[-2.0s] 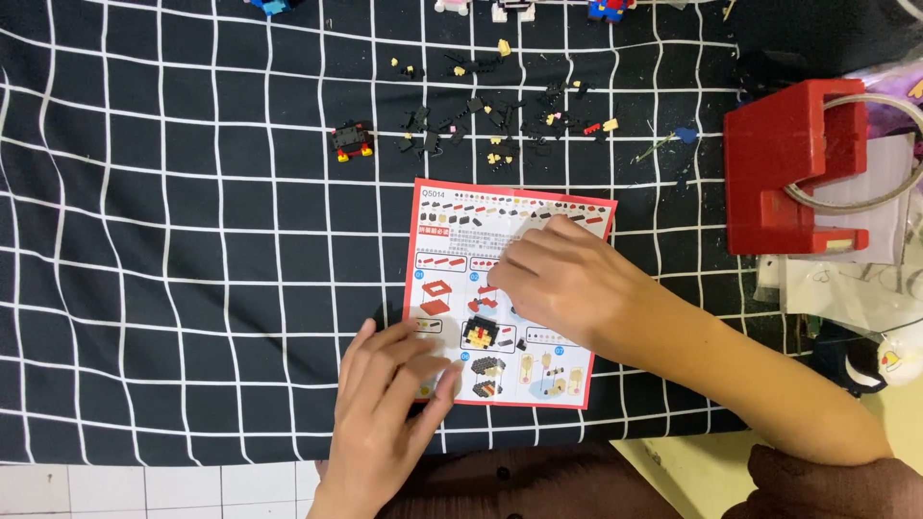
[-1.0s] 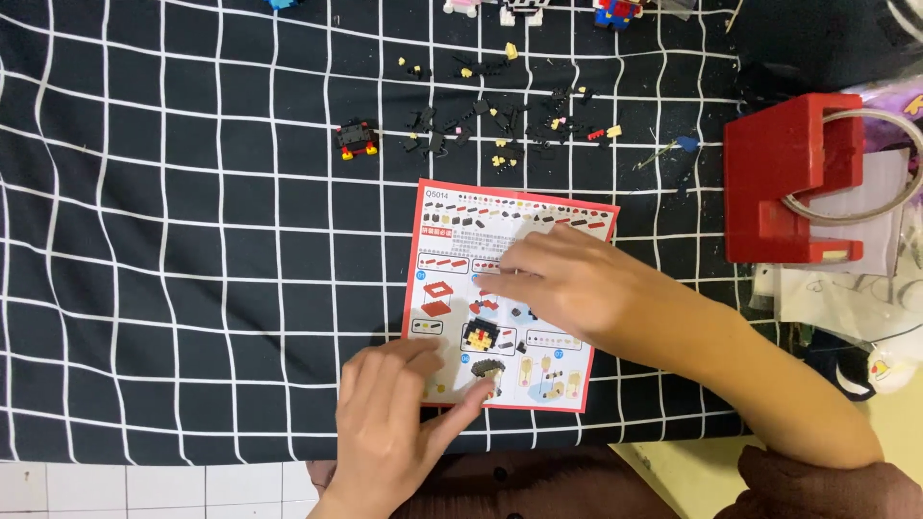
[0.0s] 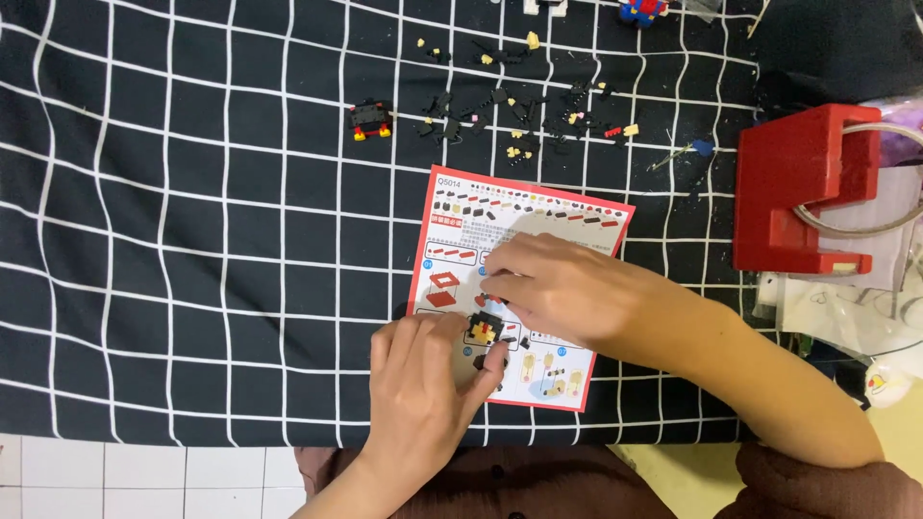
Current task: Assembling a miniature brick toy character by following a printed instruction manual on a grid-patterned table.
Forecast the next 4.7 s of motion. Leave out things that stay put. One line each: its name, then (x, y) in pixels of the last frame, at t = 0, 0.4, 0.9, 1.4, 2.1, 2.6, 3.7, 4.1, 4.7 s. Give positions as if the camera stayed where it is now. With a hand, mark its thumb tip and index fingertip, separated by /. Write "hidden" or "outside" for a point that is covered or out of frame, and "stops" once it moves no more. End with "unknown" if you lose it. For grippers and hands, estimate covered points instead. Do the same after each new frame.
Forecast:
left hand: (501, 341)/(463, 323) (498, 358)/(457, 323) (454, 345)/(432, 320) (492, 390)/(486, 349) (472, 383)/(476, 346) (467, 383)/(477, 347) (448, 376)/(446, 341) (438, 372)/(445, 349) (432, 369)/(445, 356)
right hand: (513, 304)/(489, 297) (513, 315)/(487, 301) (509, 319)/(488, 309) (518, 319)/(489, 338) (506, 328)/(470, 343) (502, 324)/(470, 339) (511, 315)/(465, 326) (521, 306)/(472, 323) (528, 306)/(476, 321)

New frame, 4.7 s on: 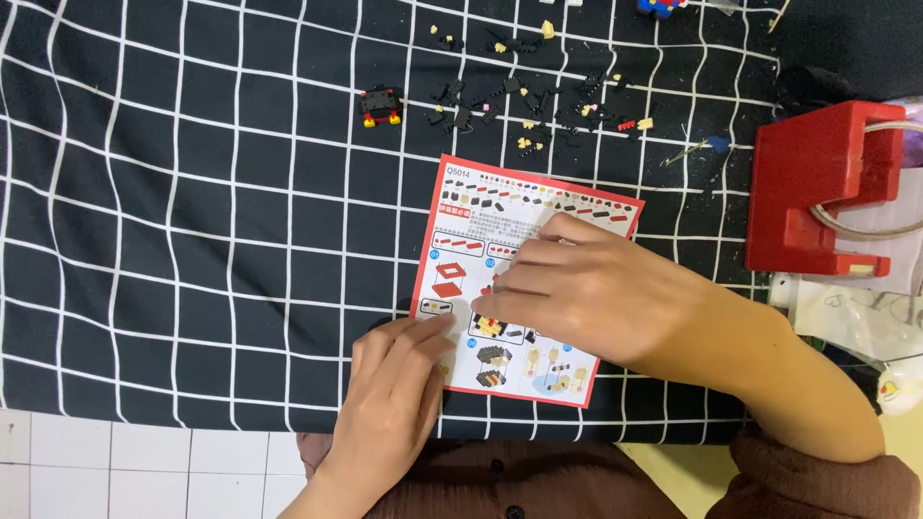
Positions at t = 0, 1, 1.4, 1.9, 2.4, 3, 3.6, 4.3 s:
left hand: (435, 359)/(448, 346) (451, 363)/(470, 334) (473, 363)/(464, 321) (518, 337)/(473, 303) (509, 345)/(461, 311) (503, 344)/(463, 309) (501, 351)/(441, 306) (465, 376)/(439, 339)
right hand: (533, 298)/(481, 312) (533, 300)/(485, 306) (533, 305)/(485, 306) (525, 313)/(497, 320) (507, 316)/(502, 333) (524, 303)/(487, 323) (526, 283)/(524, 298) (528, 293)/(497, 294)

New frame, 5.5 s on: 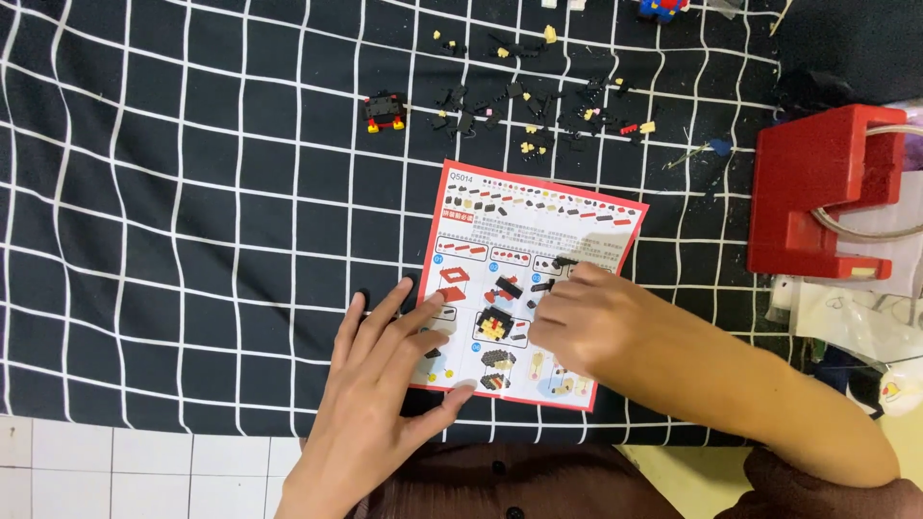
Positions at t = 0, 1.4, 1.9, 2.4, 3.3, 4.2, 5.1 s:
left hand: (473, 393)/(445, 345) (514, 343)/(472, 322) (513, 341)/(473, 323) (513, 344)/(473, 320) (516, 354)/(497, 329) (497, 344)/(511, 308) (484, 382)/(516, 338)
right hand: (554, 324)/(571, 359) (566, 283)/(580, 312) (572, 298)/(589, 308) (571, 292)/(555, 294) (552, 331)/(524, 318) (520, 319)/(492, 298) (534, 345)/(509, 315)

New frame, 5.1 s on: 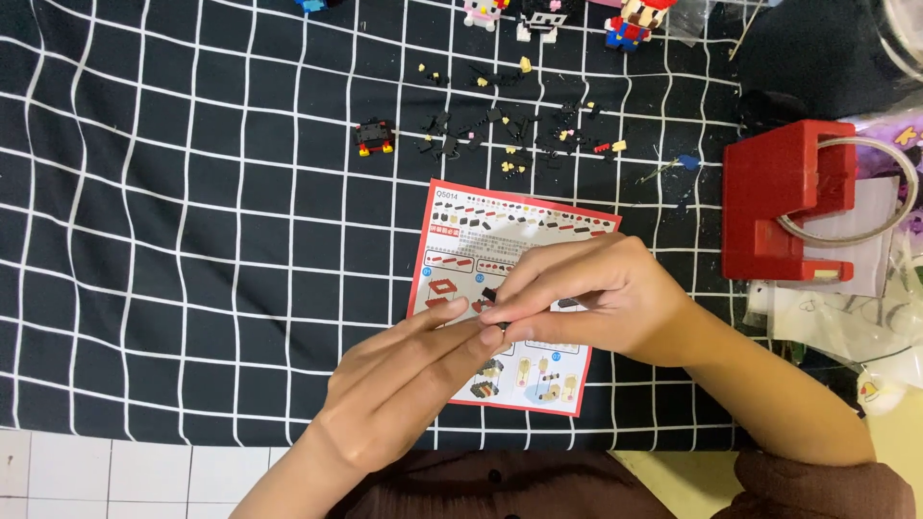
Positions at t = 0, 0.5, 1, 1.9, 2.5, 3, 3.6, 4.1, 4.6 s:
small black brick: (502, 326) (522, 273) (521, 295) (522, 296) hidden hidden (477, 309) hidden hidden
left hand: (463, 376)/(492, 336) (450, 286)/(454, 276) (449, 301)/(456, 280) (503, 397)/(491, 354) (502, 389)/(481, 340) (494, 386)/(478, 344) (500, 365)/(453, 336) (498, 353)/(466, 334) (498, 354)/(462, 333)
right hand: (511, 344)/(487, 316) (528, 292)/(516, 268) (527, 297)/(510, 296) (529, 302)/(535, 307) (489, 321)/(521, 336) (479, 317)/(508, 330) (492, 316)/(504, 319) (534, 318)/(558, 344) (481, 319)/(507, 333)

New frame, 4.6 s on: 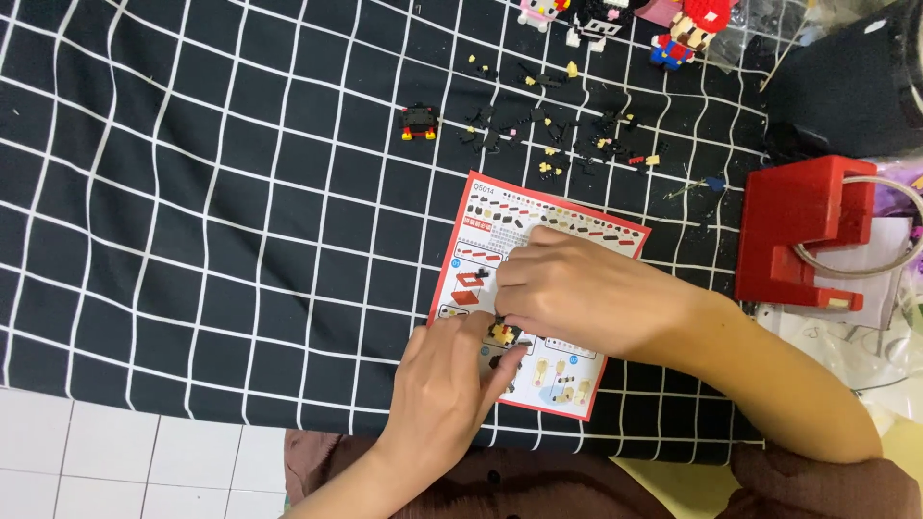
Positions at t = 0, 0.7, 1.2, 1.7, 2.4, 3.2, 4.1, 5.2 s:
left hand: (522, 348)/(491, 324) (514, 343)/(487, 321) (513, 345)/(487, 323) (516, 351)/(480, 325) (470, 341)/(467, 319) (497, 343)/(492, 316) (499, 345)/(491, 317) (488, 390)/(486, 330)
right hand: (509, 313)/(534, 328) (505, 307)/(538, 327) (506, 309)/(539, 321) (502, 309)/(520, 323) (580, 319)/(592, 324) (611, 312)/(638, 346) (616, 305)/(662, 349) (623, 317)/(647, 338)

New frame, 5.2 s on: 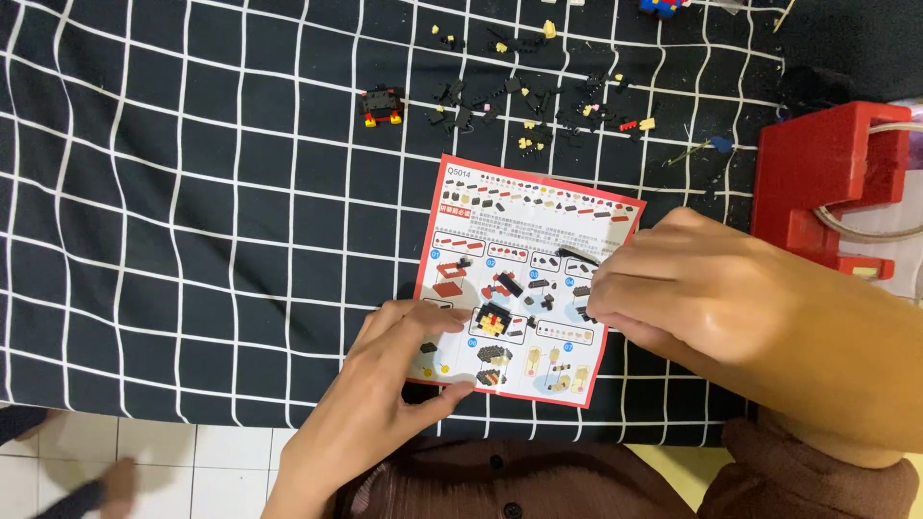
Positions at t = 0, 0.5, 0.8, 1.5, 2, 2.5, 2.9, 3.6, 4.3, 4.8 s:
left hand: (469, 390)/(463, 328) (468, 387)/(463, 330) (468, 388)/(461, 331) (467, 388)/(463, 330) (469, 388)/(464, 332) (475, 392)/(461, 331) (478, 373)/(465, 325) (513, 341)/(481, 300) (493, 345)/(463, 294) (456, 345)/(447, 312)
right hand: (597, 313)/(626, 334) (592, 313)/(621, 329) (593, 316)/(618, 332) (591, 316)/(615, 328) (591, 311)/(625, 329) (588, 318)/(608, 325) (581, 319)/(600, 322) (558, 295)/(599, 316) (557, 304)/(603, 323) (561, 298)/(609, 314)

